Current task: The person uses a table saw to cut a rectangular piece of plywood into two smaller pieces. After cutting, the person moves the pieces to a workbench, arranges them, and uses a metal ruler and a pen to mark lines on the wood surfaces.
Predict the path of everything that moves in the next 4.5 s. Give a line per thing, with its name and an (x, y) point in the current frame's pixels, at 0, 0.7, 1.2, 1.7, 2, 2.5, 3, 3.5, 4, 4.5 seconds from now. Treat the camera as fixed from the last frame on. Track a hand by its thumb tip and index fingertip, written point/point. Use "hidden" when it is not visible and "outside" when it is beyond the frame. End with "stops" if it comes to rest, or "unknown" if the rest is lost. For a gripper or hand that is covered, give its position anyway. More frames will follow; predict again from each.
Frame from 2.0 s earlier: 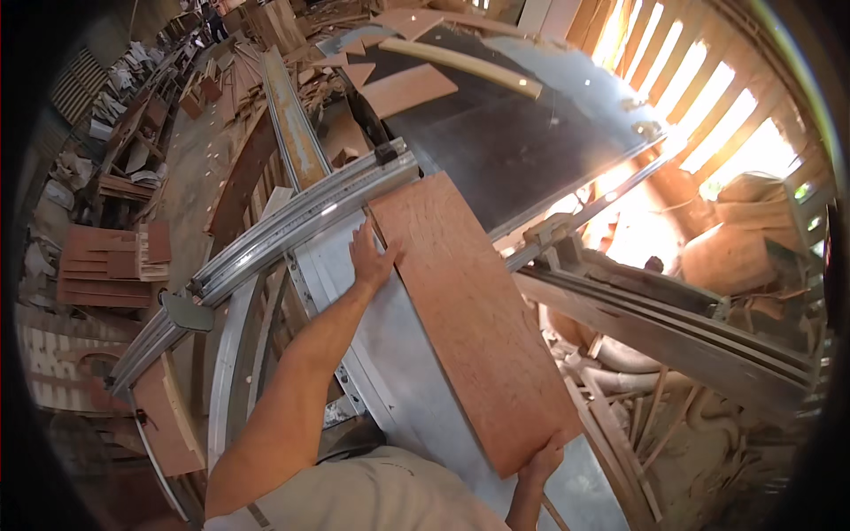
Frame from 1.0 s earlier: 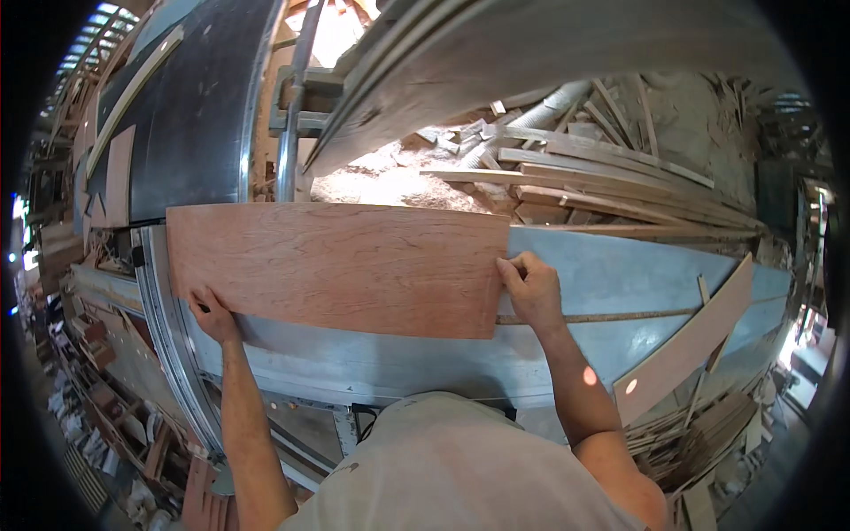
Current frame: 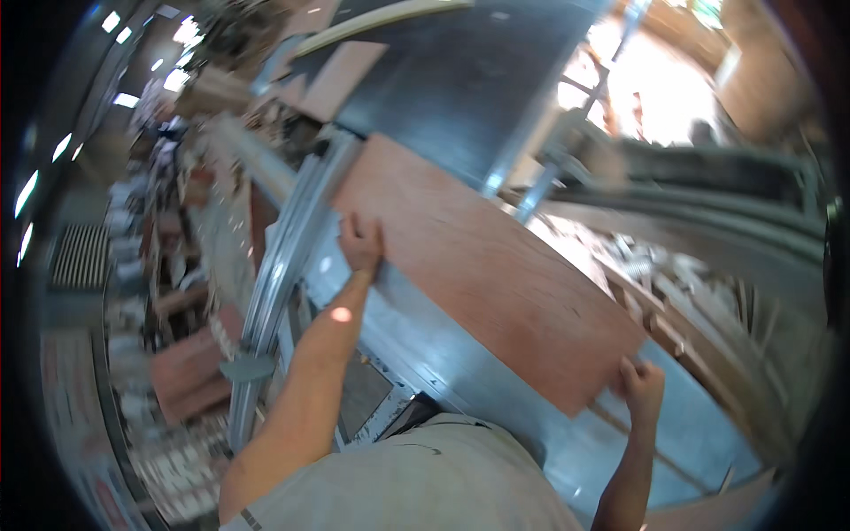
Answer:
plywood panel with wavy grain: (481, 269) (463, 246) (464, 246) (457, 237) (460, 239) (460, 238) (452, 231) (440, 225) (431, 222) (460, 249)
metal sliding saw table with crosscut fence: (438, 348) (416, 297) (431, 304) (413, 266) (416, 266) (414, 267) (402, 259) (382, 251) (369, 248) (468, 289)
right hand: (623, 359)/(621, 380) (618, 335)/(615, 352) (609, 326)/(607, 344) (611, 327)/(610, 344) (614, 328)/(612, 344) (612, 325)/(611, 342) (602, 316)/(601, 333) (591, 308)/(591, 324) (579, 303)/(579, 318) (575, 300)/(576, 315)

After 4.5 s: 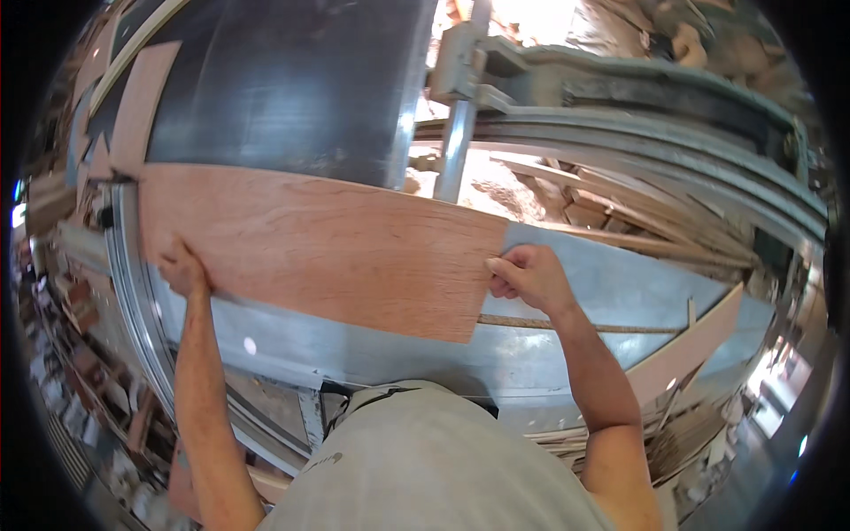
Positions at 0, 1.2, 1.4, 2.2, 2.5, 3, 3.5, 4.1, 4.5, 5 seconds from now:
plywood panel with wavy grain: (319, 250) (271, 240) (263, 238) (252, 227) (228, 234) (215, 234) (198, 235) (188, 233) (181, 232) (174, 228)
metal sliding saw table with crosscut fence: (372, 353) (304, 343) (300, 339) (295, 321) (271, 326) (256, 323) (238, 322) (223, 320) (217, 315) (210, 312)
right hand: (492, 261)/(497, 275) (491, 255)/(498, 271) (484, 251)/(492, 268) (451, 243)/(459, 259) (436, 239)/(447, 255) (408, 236)/(421, 252) (370, 235)/(384, 252) (340, 234)/(356, 250) (328, 231)/(344, 247) (307, 227)/(323, 242)

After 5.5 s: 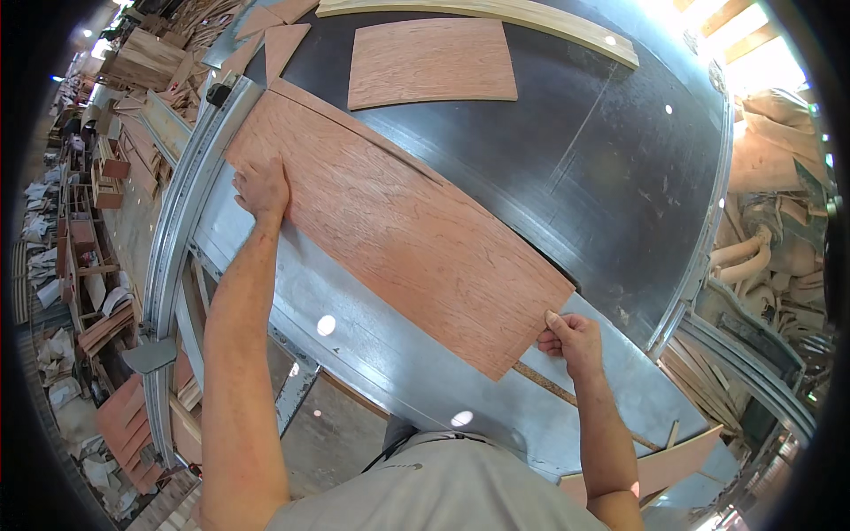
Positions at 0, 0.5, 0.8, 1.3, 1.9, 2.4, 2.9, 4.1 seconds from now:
plywood panel with wavy grain: (392, 224) (372, 209) (366, 204) (363, 198) (365, 198) (370, 200) (382, 214) (298, 291)
metal sliding saw table with crosscut fence: (396, 340) (383, 336) (381, 332) (376, 329) (376, 327) (378, 328) (386, 338) (474, 310)
left hand: (278, 157)/(244, 163) (269, 150)/(237, 157) (266, 146)/(236, 154) (260, 142)/(233, 150) (258, 139)/(230, 148) (256, 138)/(228, 146) (257, 141)/(229, 149) (291, 283)/(290, 272)
right hand: (550, 313)/(548, 328) (535, 299)/(534, 315) (528, 294)/(527, 310) (517, 284)/(516, 302) (509, 277)/(509, 295) (506, 274)/(507, 292) (512, 281)/(512, 300) (508, 429)/(517, 417)

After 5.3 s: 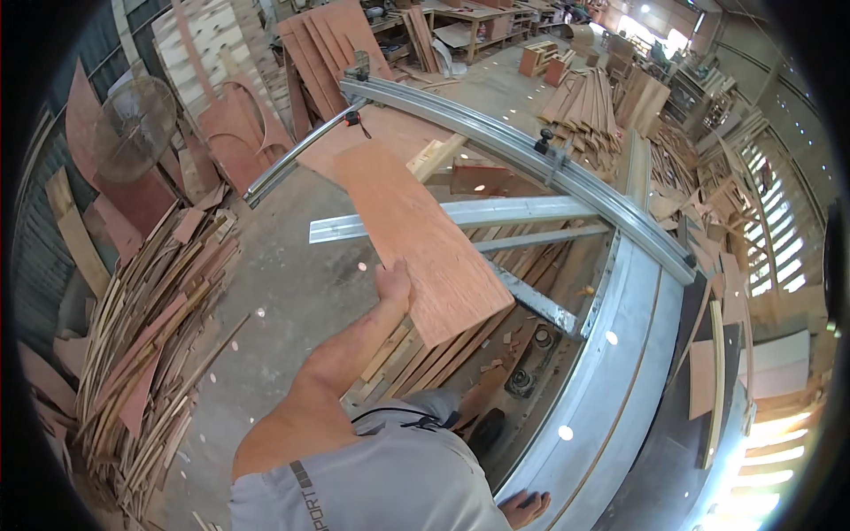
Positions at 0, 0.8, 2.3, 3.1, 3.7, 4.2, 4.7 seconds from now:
plywood panel with fine grain: hidden outside (618, 430) (635, 387) (649, 386) (654, 391) (650, 426)
metal sliding saw table with crosscut fence: (611, 385) (522, 514) (593, 384) (617, 376) (602, 379) (617, 382) (616, 442)
left hand: (400, 260)/(397, 263) (488, 326)/(492, 308) (558, 332)/(554, 312) (656, 309)/(653, 281) (659, 310)/(656, 281) (656, 304)/(656, 277) (670, 294)/(668, 274)
right hand: (525, 492)/(537, 495) outside (610, 508)/(586, 524) (588, 522)/(576, 528) (582, 514)/(567, 518) (592, 511)/(578, 514) (599, 503)/(584, 510)

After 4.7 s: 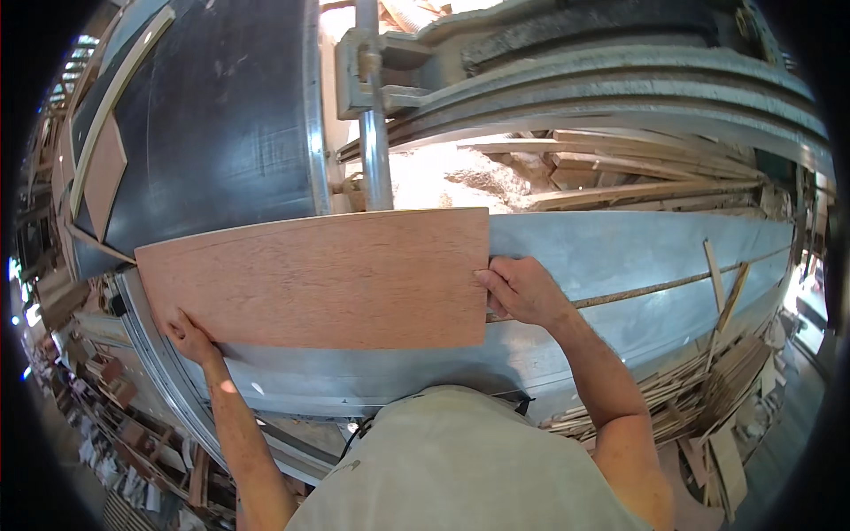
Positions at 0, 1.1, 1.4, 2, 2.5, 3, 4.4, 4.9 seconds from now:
plywood panel with fine grain: (319, 281) (311, 279) (293, 286) (286, 283) (275, 285) (271, 285) (279, 285) (292, 273)
metal sliding saw table with crosscut fence: (385, 368) (385, 368) (326, 380) (314, 374) (304, 375) (301, 375) (310, 374) (342, 355)
left hand: (177, 311)/(166, 316) (192, 307)/(177, 313) stops
right hand: (481, 274)/(498, 293) (496, 275)/(505, 289) (499, 265)/(508, 282) (500, 264)/(507, 281) (488, 263)/(499, 283) (485, 264)/(497, 282) (495, 261)/(503, 281) (487, 262)/(498, 279)

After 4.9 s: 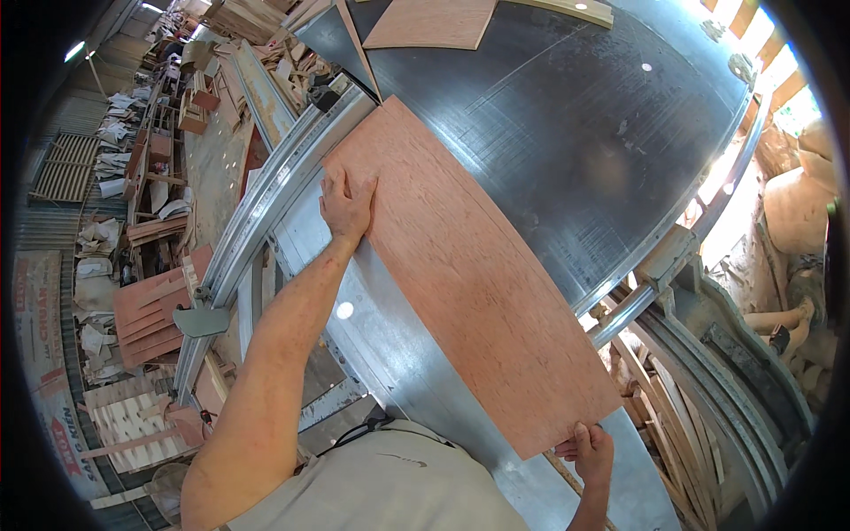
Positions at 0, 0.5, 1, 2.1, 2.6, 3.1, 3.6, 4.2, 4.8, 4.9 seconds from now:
plywood panel with fine grain: (466, 275) (462, 267) (457, 259) (441, 242) (433, 229) (424, 219) (417, 209) (406, 196) (399, 190) (398, 189)
metal sliding saw table with crosscut fence: (416, 356) (411, 349) (406, 341) (394, 322) (388, 309) (382, 299) (376, 288) (369, 275) (365, 268) (364, 267)
right hand: (580, 424)/(569, 438) (577, 419)/(566, 434) (573, 412)/(563, 425) (562, 391)/(550, 407) (555, 381)/(543, 398) (550, 370)/(537, 388) (544, 360)/(532, 378) (534, 346)/(526, 364) (525, 333)/(516, 353) (523, 330)/(515, 350)

